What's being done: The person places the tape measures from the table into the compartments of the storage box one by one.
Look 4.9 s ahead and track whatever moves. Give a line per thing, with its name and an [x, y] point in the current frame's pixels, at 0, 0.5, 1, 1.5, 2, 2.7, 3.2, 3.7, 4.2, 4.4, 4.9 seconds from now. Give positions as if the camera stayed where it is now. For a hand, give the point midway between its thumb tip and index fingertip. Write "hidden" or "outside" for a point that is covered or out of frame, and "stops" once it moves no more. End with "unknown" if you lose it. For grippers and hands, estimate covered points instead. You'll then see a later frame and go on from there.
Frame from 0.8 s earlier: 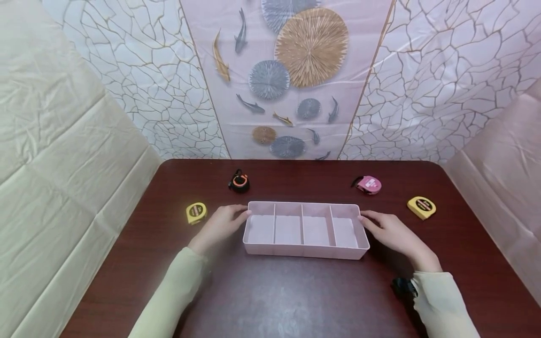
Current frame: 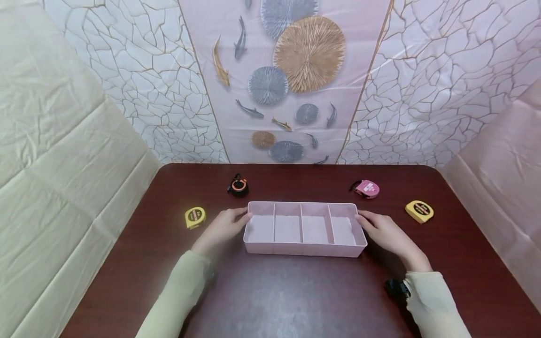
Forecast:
right hand: [359, 213] [360, 213] [359, 215] [359, 215] [359, 216] [360, 213] [368, 202] [377, 195] [388, 191] [394, 190] [412, 190]

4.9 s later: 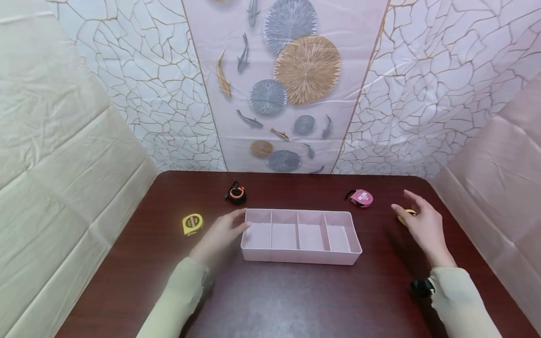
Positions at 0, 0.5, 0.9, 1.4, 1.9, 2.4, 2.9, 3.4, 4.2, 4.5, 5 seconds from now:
right hand: [404, 197] [414, 197] [415, 199] [420, 201] [424, 202] [424, 206] [424, 211] [420, 211] [416, 217] stops

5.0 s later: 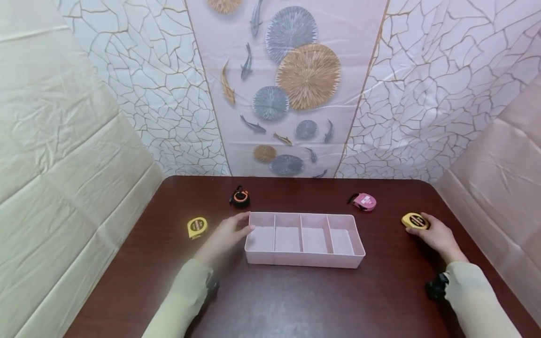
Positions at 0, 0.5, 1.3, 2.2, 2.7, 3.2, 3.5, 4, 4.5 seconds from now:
yellow tape measure with black label: [415, 222] [416, 221] [421, 217] [434, 204] [441, 195] [445, 192] [448, 188] [442, 182] [424, 170]
right hand: [418, 219] [419, 219] [425, 214] [438, 201] [445, 191] [448, 188] [452, 184] [445, 177] [425, 166]

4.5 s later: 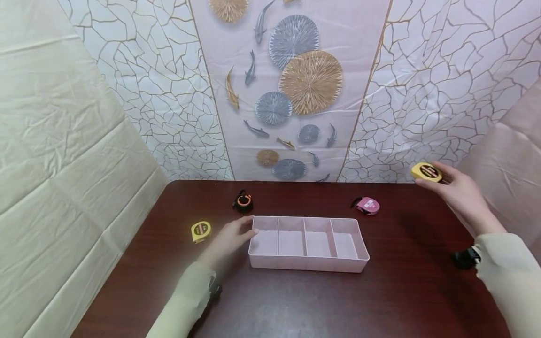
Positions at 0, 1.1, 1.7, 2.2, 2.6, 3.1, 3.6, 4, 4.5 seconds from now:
yellow tape measure with black label: [427, 173] [395, 160] [374, 156] [360, 158] [346, 159] [326, 157] [306, 166] [292, 179] [281, 195]
right hand: [427, 169] [396, 158] [375, 155] [361, 157] [347, 158] [327, 156] [308, 164] [293, 179] [283, 195]

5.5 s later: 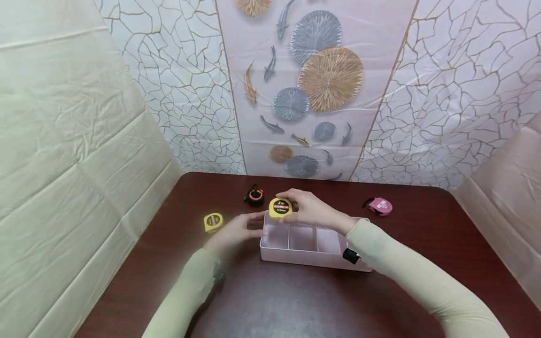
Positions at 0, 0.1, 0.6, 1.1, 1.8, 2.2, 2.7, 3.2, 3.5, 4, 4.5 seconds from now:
yellow tape measure with black label: [281, 207] [280, 210] [278, 217] [277, 219] [277, 222] [276, 221] [275, 222] [275, 222] [276, 223] [276, 223] [276, 228]
right hand: [283, 208] [283, 210] [281, 217] [280, 219] [279, 222] stops

